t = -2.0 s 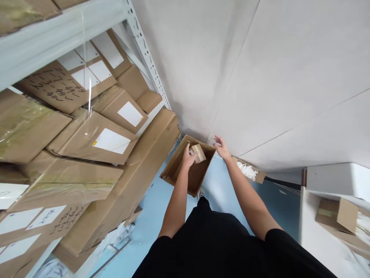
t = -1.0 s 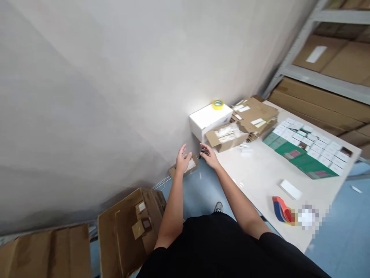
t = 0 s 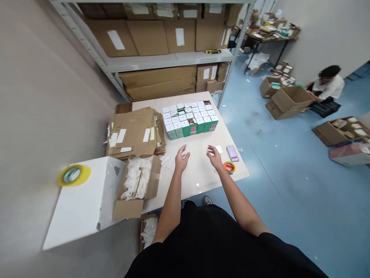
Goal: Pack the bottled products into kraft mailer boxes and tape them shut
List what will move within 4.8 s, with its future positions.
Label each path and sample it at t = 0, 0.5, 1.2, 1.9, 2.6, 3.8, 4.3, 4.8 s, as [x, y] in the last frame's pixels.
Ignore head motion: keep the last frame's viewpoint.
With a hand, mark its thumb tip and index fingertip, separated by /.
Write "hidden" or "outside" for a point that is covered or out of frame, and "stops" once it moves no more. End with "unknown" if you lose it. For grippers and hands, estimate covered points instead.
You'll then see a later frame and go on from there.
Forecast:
orange and blue tape dispenser: [229, 168] [225, 166] [229, 166] [235, 166] [233, 169] [219, 162] [165, 168] [83, 203]
left hand: [189, 152]/[186, 145] [205, 159]/[204, 152] [217, 164]/[214, 159] [241, 168]/[239, 166] [238, 167]/[235, 168] [205, 170]/[198, 155] [127, 198]/[118, 188] [30, 266]/[18, 258]
right hand: [207, 153]/[208, 146] [227, 168]/[226, 163] unknown

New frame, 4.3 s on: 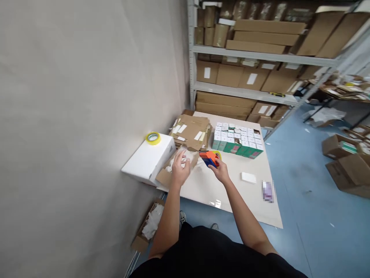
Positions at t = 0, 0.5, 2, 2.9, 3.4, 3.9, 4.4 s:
orange and blue tape dispenser: [210, 158] [151, 154] [145, 153] stops
left hand: [188, 159]/[186, 150] [128, 167]/[126, 159] [209, 150]/[212, 144] [215, 138]/[214, 134] [216, 138]/[213, 135] [211, 140]/[209, 136] [216, 140]/[214, 135]
right hand: [205, 164]/[207, 162] [154, 159]/[154, 155] [227, 159]/[232, 154] [224, 139]/[225, 134] [218, 138]/[220, 135] [213, 139]/[213, 136] [221, 140]/[222, 137]

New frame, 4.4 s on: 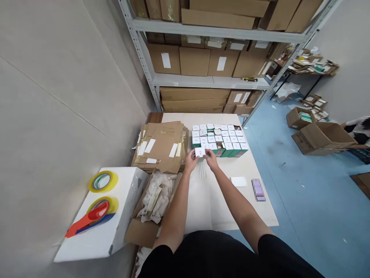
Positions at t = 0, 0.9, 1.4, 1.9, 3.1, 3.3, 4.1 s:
green and white product box: [200, 153] [210, 200] [210, 197] [211, 198] [211, 199] [211, 198] [209, 196]
left hand: [199, 156]/[195, 149] [208, 204]/[206, 195] [209, 202]/[208, 191] [210, 201]/[210, 195] [210, 202]/[209, 199] [210, 202]/[209, 198] [210, 186]/[207, 181]
right hand: [204, 155]/[204, 150] [216, 202]/[216, 197] [215, 194]/[214, 192] unknown

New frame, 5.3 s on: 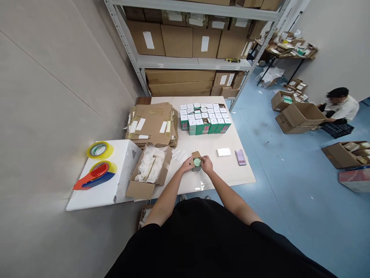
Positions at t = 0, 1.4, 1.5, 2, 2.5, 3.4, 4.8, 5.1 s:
light green bottle: [197, 162] [202, 143] [200, 141] [204, 139] stops
left hand: [196, 166]/[195, 156] [201, 157]/[195, 147] [198, 155]/[191, 147] [192, 146]/[186, 130] [203, 127]/[198, 116] [207, 127]/[191, 110] [208, 130]/[186, 110] [207, 131]/[187, 110]
right hand: [201, 162]/[200, 159] [204, 135]/[210, 132] [204, 132]/[212, 131] [216, 131]/[211, 138] [209, 144]/[201, 148] [208, 151]/[205, 139] [203, 154]/[214, 132] [203, 153]/[214, 131]

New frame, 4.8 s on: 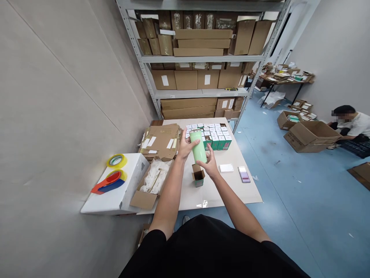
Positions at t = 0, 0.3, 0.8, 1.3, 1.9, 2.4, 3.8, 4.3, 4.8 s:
light green bottle: [198, 148] [197, 147] [198, 146] [199, 147] [201, 152] [201, 155] [197, 168] [199, 175] [198, 176]
left hand: [200, 140]/[185, 127] [200, 141]/[186, 127] [199, 139]/[186, 126] [200, 140]/[188, 128] [199, 143]/[189, 132] [201, 147]/[197, 144] [198, 170]/[196, 160] [200, 179]/[198, 171] [193, 175]/[192, 172]
right hand: [197, 161]/[209, 144] [197, 160]/[208, 143] [197, 160]/[209, 143] [197, 160]/[210, 144] [198, 163]/[209, 146] [198, 166]/[209, 151] [202, 173]/[205, 178] [201, 173]/[204, 177] [201, 175]/[202, 175]

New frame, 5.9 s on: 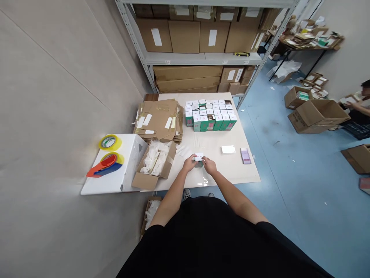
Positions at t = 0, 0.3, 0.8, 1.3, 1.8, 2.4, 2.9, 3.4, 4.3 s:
green and white product box: [198, 160] [199, 160] [199, 161] [197, 147] [196, 148] [193, 150] stops
left hand: [197, 163]/[197, 157] [197, 163]/[198, 158] [197, 161]/[197, 158] [195, 151]/[195, 145] [192, 150]/[193, 143] [164, 130]/[158, 124] [150, 124]/[146, 119] [154, 124]/[151, 119] [91, 185]/[85, 180]
right hand: [203, 162]/[201, 160] [203, 163]/[201, 163] [203, 166]/[200, 162] [199, 150]/[198, 149] [199, 148]/[199, 145] [181, 129]/[182, 123] [166, 121]/[168, 116] [168, 124]/[170, 117] [113, 172]/[109, 166]

